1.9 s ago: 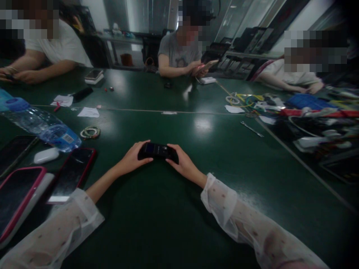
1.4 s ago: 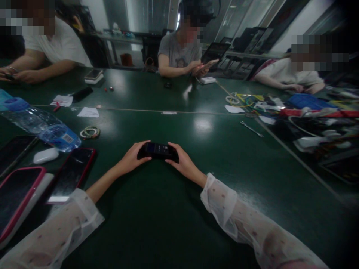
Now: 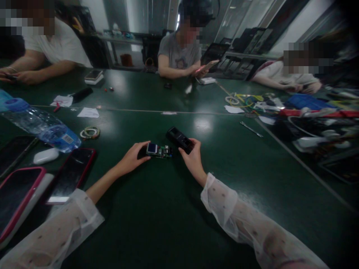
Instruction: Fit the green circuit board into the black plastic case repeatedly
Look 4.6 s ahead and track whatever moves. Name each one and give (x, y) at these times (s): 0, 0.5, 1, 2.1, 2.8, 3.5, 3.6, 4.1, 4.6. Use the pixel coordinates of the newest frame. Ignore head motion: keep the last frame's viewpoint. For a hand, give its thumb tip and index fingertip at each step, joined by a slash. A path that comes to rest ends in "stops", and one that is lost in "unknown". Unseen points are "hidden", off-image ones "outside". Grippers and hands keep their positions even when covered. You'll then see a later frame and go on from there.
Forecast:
black plastic case: (179, 140) (179, 141) (179, 141) (171, 142) (162, 148) (159, 151) (159, 151) (158, 156) (157, 158)
right hand: (181, 149)/(189, 139) (181, 149)/(189, 137) (181, 149)/(188, 137) (177, 153)/(182, 137) (170, 157)/(171, 141) (168, 161)/(167, 145) (168, 161)/(167, 145) (169, 162)/(165, 150) (169, 163)/(164, 151)

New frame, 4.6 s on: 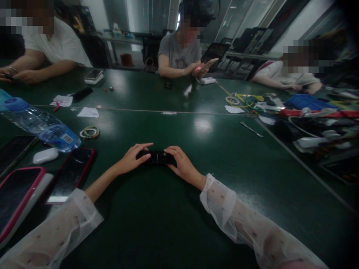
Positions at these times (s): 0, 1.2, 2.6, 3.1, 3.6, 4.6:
black plastic case: (157, 158) (157, 155) (181, 135) stops
right hand: (168, 163)/(164, 151) (167, 163)/(165, 149) (182, 147)/(191, 135) (186, 145)/(194, 134) (184, 145)/(190, 135) (183, 145)/(190, 134)

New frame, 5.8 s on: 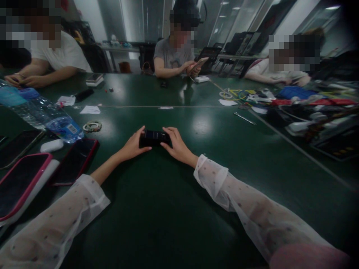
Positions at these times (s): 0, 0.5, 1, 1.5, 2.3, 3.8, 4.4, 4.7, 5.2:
black plastic case: (155, 138) (158, 138) (157, 140) (156, 143) (156, 142) (157, 137) (171, 127) (170, 131) (171, 131)
left hand: (151, 149)/(145, 126) (151, 148)/(147, 128) (146, 138)/(148, 131) (148, 139)/(151, 135) (147, 138)/(151, 135) (138, 130)/(151, 135) (149, 149)/(149, 138) (149, 147)/(148, 137) (149, 146)/(148, 132)
right hand: (164, 143)/(163, 128) (165, 140)/(166, 128) (162, 148)/(162, 135) (162, 150)/(160, 138) (162, 150)/(160, 137) (163, 145)/(165, 132) (172, 134)/(179, 126) (171, 137)/(177, 129) (173, 138)/(178, 127)

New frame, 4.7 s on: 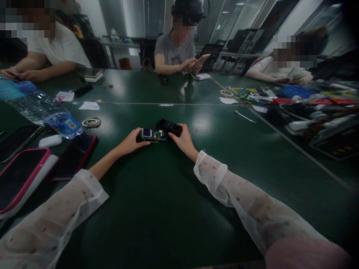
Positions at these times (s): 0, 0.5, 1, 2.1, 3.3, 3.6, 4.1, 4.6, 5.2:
black plastic case: (169, 128) (171, 128) (170, 127) (156, 130) (154, 141) stops
left hand: (149, 143)/(147, 133) (148, 143)/(148, 128) (148, 142)/(149, 129) (149, 143)/(148, 129) (144, 132)/(147, 127) stops
right hand: (171, 134)/(176, 126) (172, 135)/(178, 124) (173, 135)/(175, 124) (165, 139)/(164, 123) (161, 147)/(157, 134) stops

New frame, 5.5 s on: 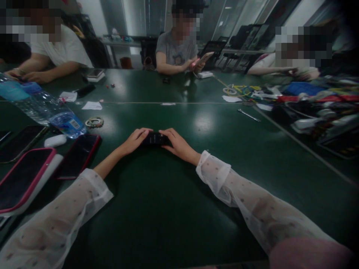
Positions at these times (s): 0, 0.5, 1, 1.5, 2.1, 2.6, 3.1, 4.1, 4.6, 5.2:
black plastic case: (155, 138) (157, 135) (158, 134) (162, 131) (174, 120) (174, 125) (174, 126) (176, 121) (163, 127) (159, 131)
left hand: (147, 131)/(153, 131) (153, 142)/(150, 126) (152, 144)/(150, 126) (151, 142)/(150, 128) (151, 142)/(151, 127) (151, 142)/(151, 127) (151, 142)/(151, 128) (151, 142)/(151, 129) (150, 142)/(150, 129) (151, 143)/(148, 124)
right hand: (164, 146)/(159, 132) (165, 143)/(163, 128) (166, 142)/(165, 129) (166, 140)/(167, 125) (175, 130)/(183, 118) (176, 132)/(182, 122) (177, 133)/(182, 122) (177, 129)/(184, 120) (169, 135)/(172, 121) (166, 139)/(167, 125)

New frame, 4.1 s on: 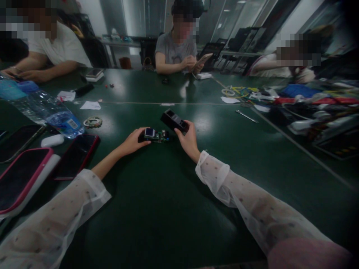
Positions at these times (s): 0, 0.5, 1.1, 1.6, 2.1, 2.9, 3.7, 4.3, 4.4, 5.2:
black plastic case: (175, 122) (162, 127) (158, 131) (157, 133) (157, 135) (156, 136) stops
left hand: (150, 142)/(150, 129) (149, 142)/(149, 129) (150, 144)/(147, 125) (151, 145)/(146, 123) (151, 145)/(147, 123) (152, 145)/(149, 125) (150, 140)/(150, 128) (151, 144)/(152, 130) stops
right hand: (176, 129)/(183, 121) (168, 136)/(171, 121) (166, 139)/(167, 125) (165, 141)/(167, 127) (164, 142)/(166, 131) (163, 146)/(162, 133) stops

